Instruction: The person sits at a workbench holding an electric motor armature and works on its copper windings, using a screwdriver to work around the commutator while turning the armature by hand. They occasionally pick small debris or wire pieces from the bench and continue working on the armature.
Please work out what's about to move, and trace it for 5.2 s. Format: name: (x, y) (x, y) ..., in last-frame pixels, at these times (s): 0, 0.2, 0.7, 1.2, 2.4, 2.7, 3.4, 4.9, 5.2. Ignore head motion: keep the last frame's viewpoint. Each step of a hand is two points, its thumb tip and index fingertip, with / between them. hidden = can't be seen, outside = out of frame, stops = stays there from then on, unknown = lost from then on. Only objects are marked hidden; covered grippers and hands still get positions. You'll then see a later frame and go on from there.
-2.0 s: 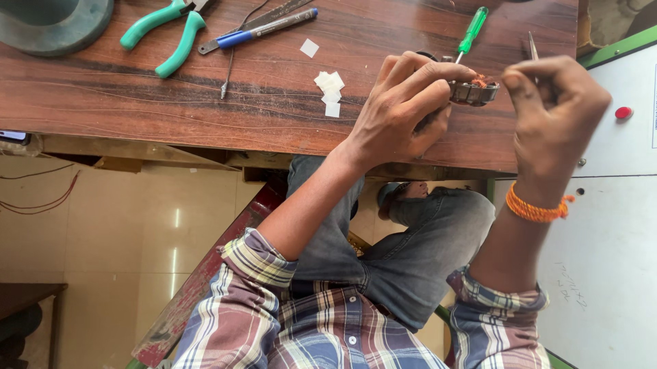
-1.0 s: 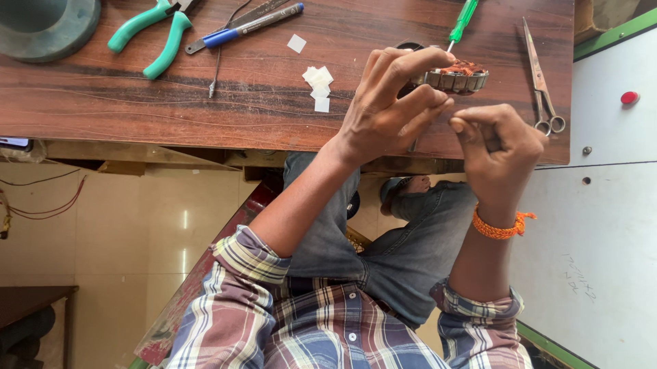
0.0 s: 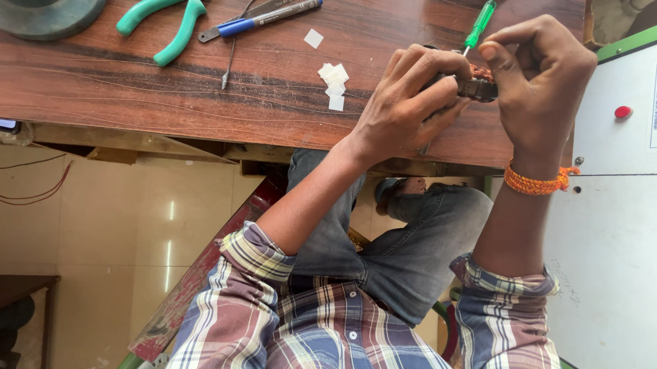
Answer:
left hand: (466, 105)/(450, 99) (463, 105)/(450, 97) (465, 104)/(478, 63) (458, 118)/(489, 111) (449, 104)/(438, 100) (449, 102)/(441, 97) (454, 99)/(480, 69) (451, 101)/(439, 97) (447, 105)/(455, 94)
right hand: (486, 40)/(500, 48) (481, 36)/(493, 40) (514, 93)/(526, 93) (455, 123)/(463, 129) (479, 37)/(486, 39) (474, 24)/(477, 26) (515, 100)/(529, 107) (477, 55)/(487, 63) (486, 48)/(493, 52)

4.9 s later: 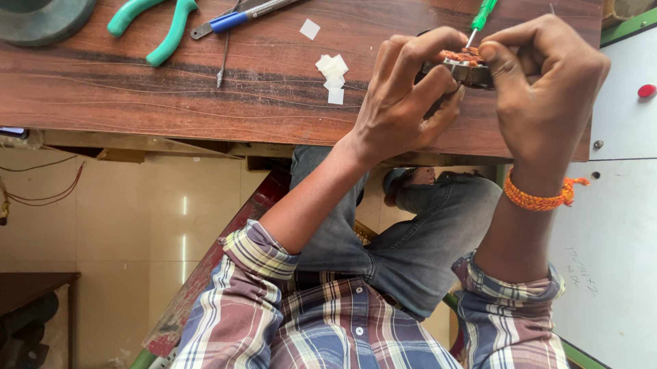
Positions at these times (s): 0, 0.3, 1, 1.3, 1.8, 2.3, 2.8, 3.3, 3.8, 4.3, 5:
left hand: (458, 89)/(444, 85) (453, 93)/(462, 82) (459, 85)/(473, 73) (465, 103)/(496, 88) (459, 95)/(455, 93) (459, 89)/(445, 94) (460, 91)/(451, 90) (463, 106)/(485, 94) (457, 102)/(449, 98) (455, 88)/(448, 85) (459, 93)/(455, 92)
right hand: (484, 38)/(496, 46) (494, 30)/(502, 34) (488, 89)/(503, 95) (468, 105)/(478, 114) (484, 116)/(494, 121) (484, 43)/(496, 44) (519, 52)/(530, 54) (479, 98)/(486, 106) (490, 116)/(492, 123) (483, 42)/(485, 44) (505, 96)/(516, 96)

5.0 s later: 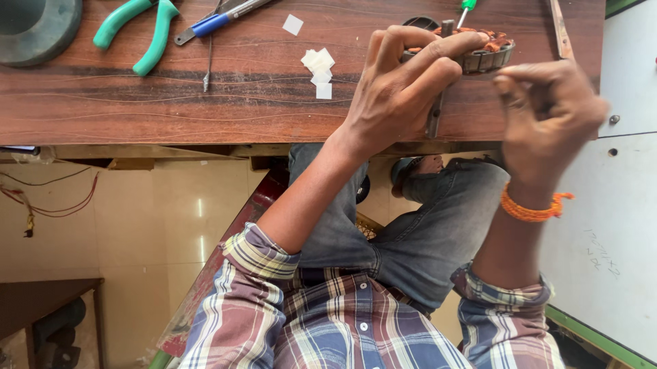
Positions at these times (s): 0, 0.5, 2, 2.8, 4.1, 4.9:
motor armature with copper windings: (460, 53) (438, 45) (444, 50) (441, 47) (434, 45) (446, 49)
left hand: (453, 78)/(447, 77) (434, 91)/(456, 73) (460, 74)/(478, 51) (446, 97)/(468, 76) (432, 70)/(419, 75) (435, 69)/(421, 73)
right hand: (502, 77)/(514, 76) (440, 90)/(451, 95) (495, 56)/(511, 56) (459, 98)/(469, 110) (470, 38)/(481, 44) (486, 83)/(496, 83)

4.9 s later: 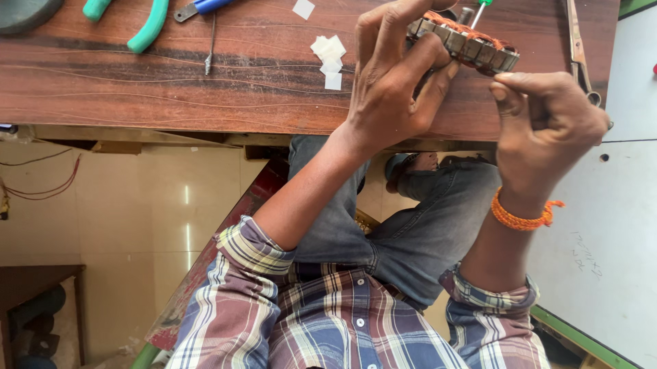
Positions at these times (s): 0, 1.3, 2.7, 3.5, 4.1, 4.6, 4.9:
left hand: (449, 65)/(434, 68) (442, 61)/(433, 59) (453, 94)/(466, 89) (449, 63)/(438, 60) (448, 63)/(437, 58) (463, 95)/(469, 81) (455, 83)/(452, 76)
right hand: (498, 82)/(509, 83) (486, 17)/(506, 42) (469, 104)/(476, 110) (489, 5)/(508, 22) (485, 83)/(499, 91) (468, 107)/(477, 106) (490, 76)/(504, 84)

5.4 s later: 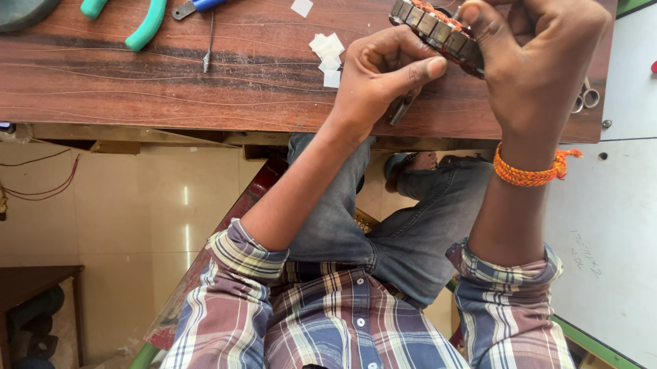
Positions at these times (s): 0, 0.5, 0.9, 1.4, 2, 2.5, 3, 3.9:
left hand: (439, 65)/(429, 65) (439, 64)/(435, 65) (437, 64)/(430, 72) (449, 108)/(457, 93) (446, 82)/(440, 71) (441, 64)/(434, 65) (445, 64)/(438, 63) (436, 65)/(438, 39)
right hand: (473, 5)/(490, 22) (509, 53)/(524, 58) (477, 84)/(494, 89) (434, 118)/(439, 123) (454, 103)/(465, 109) (490, 3)/(505, 13) (524, 76)/(544, 82) (441, 116)/(439, 113)

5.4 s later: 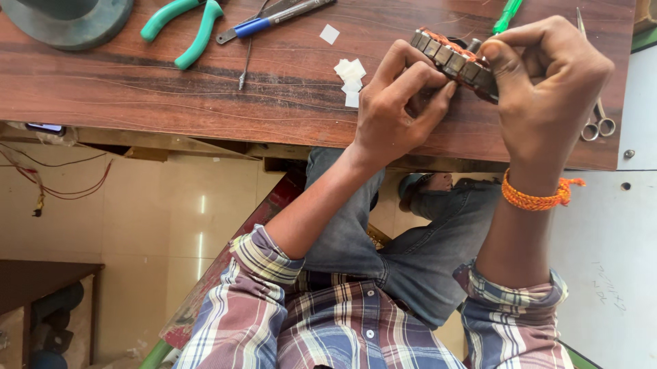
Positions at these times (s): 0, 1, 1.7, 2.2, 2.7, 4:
left hand: (449, 87)/(441, 83) (452, 87)/(447, 77) (451, 93)/(441, 89) (451, 86)/(437, 86) (449, 87)/(435, 90) (441, 94)/(431, 95)
right hand: (485, 36)/(502, 47) (472, 119)/(467, 114) (492, 74)/(505, 81) (510, 49)/(517, 54) (473, 105)/(479, 112) (493, 50)/(502, 56)

